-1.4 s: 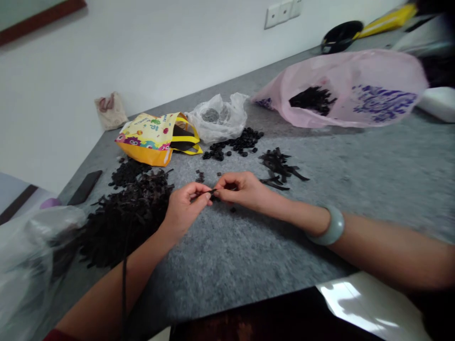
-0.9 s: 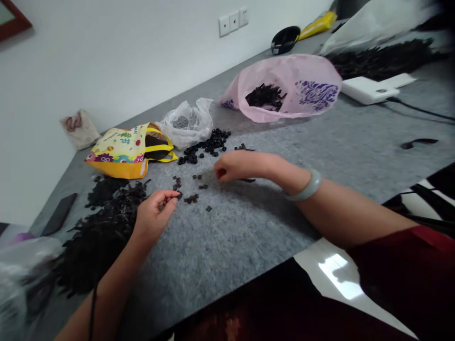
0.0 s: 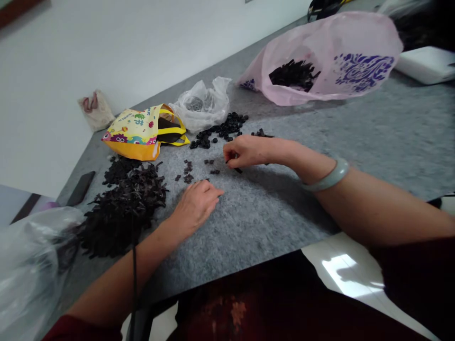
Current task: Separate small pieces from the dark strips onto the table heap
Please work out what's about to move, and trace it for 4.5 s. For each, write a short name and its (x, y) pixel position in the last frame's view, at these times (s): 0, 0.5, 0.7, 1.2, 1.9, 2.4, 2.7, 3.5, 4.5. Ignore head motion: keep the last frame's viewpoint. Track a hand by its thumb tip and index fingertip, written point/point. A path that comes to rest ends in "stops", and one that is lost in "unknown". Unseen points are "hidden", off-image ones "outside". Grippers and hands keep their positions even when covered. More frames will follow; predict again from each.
short black strip: (232, 159) (233, 153) (211, 162) (204, 173) (204, 174) (202, 174) (201, 176) (202, 176) (196, 170)
left hand: (216, 198)/(223, 195) (206, 187)/(211, 189) (194, 180)/(197, 179) (199, 177)/(197, 173) (202, 178)/(198, 174) (202, 179)/(197, 174) (202, 178)/(199, 174) (199, 175)/(199, 175) (193, 172)/(190, 167)
right hand: (235, 166)/(233, 167) (224, 154)/(230, 155) (208, 165)/(212, 165) (203, 174)/(204, 171) (203, 175)/(206, 175) (200, 175)/(205, 177) (199, 175)/(202, 177) (199, 177)/(202, 176) (196, 171)/(196, 169)

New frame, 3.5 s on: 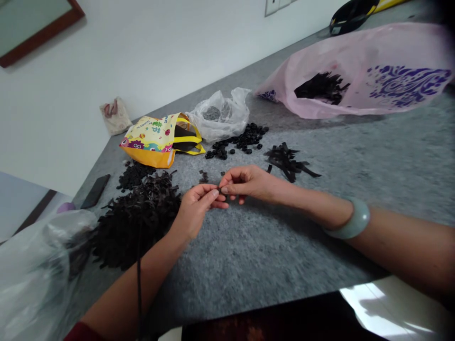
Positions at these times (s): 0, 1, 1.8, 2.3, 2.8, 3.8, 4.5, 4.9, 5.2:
left hand: (219, 190)/(219, 190) (215, 188)/(211, 182) (215, 192)/(209, 192) (215, 189)/(208, 190) (216, 193)/(209, 191) (217, 194)/(212, 190) (217, 197)/(217, 199) (213, 193)/(207, 196) (216, 194)/(213, 196)
right hand: (220, 193)/(221, 191) (219, 187)/(217, 184) (217, 191)/(210, 189) (217, 191)/(214, 189) (216, 191)/(213, 191) (220, 198)/(216, 197) (222, 196)/(217, 192) (220, 191)/(221, 193) (221, 197)/(217, 193)

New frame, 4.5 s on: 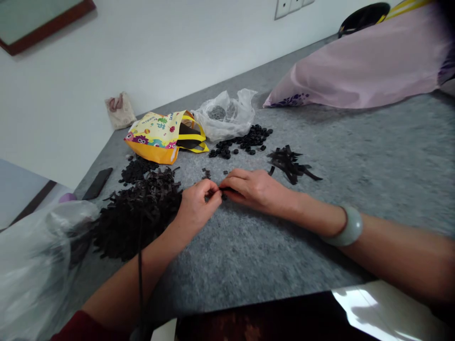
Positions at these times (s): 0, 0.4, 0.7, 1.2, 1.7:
left hand: (220, 194)/(220, 196) (217, 190)/(210, 192) (220, 191)/(216, 192) (220, 190)/(213, 193) (218, 191)/(207, 194)

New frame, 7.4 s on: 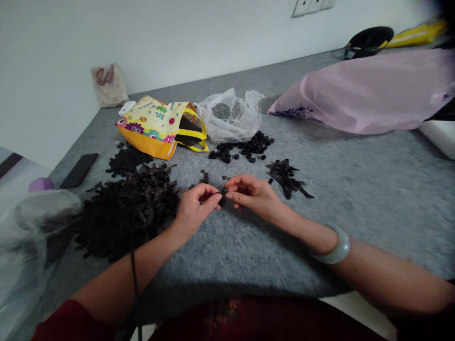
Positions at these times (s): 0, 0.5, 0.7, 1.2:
right hand: (225, 196)/(227, 188) (223, 198)/(225, 197) (223, 196)/(225, 198) (225, 197)/(227, 201)

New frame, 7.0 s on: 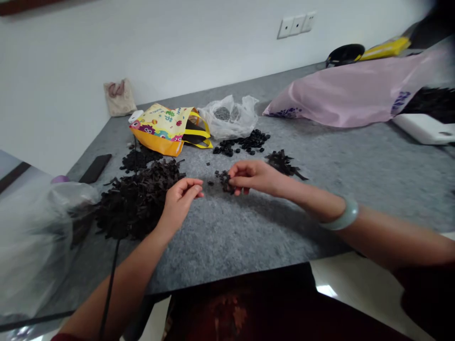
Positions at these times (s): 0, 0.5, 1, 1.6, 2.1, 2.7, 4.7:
short black strip: (230, 182) (207, 197) (206, 189) (222, 173) (221, 172) (218, 171) hidden
left hand: (200, 187)/(202, 184) (208, 196)/(208, 193) (206, 190)/(204, 192) (202, 188)/(205, 187) (205, 184)/(212, 184) (207, 180)/(206, 178) (213, 186)/(213, 183)
right hand: (228, 183)/(231, 181) (211, 195)/(211, 195) (205, 195)/(205, 192) (220, 174)/(222, 173) (222, 173)/(221, 174) (216, 172)/(220, 175) unknown

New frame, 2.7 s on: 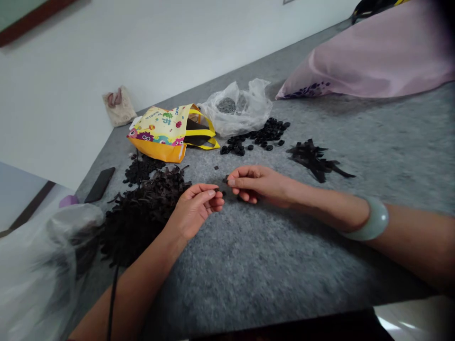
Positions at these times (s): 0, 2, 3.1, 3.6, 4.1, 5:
short black strip: (228, 180) hidden (235, 194) (235, 195) (233, 197) (230, 198)
small black plastic piece: (222, 193) (225, 199) (229, 198) stops
left hand: (216, 191)/(215, 189) (224, 198)/(224, 193) (228, 198)/(229, 192) (229, 200)/(232, 194) (232, 198)/(233, 195) (230, 202)/(233, 197)

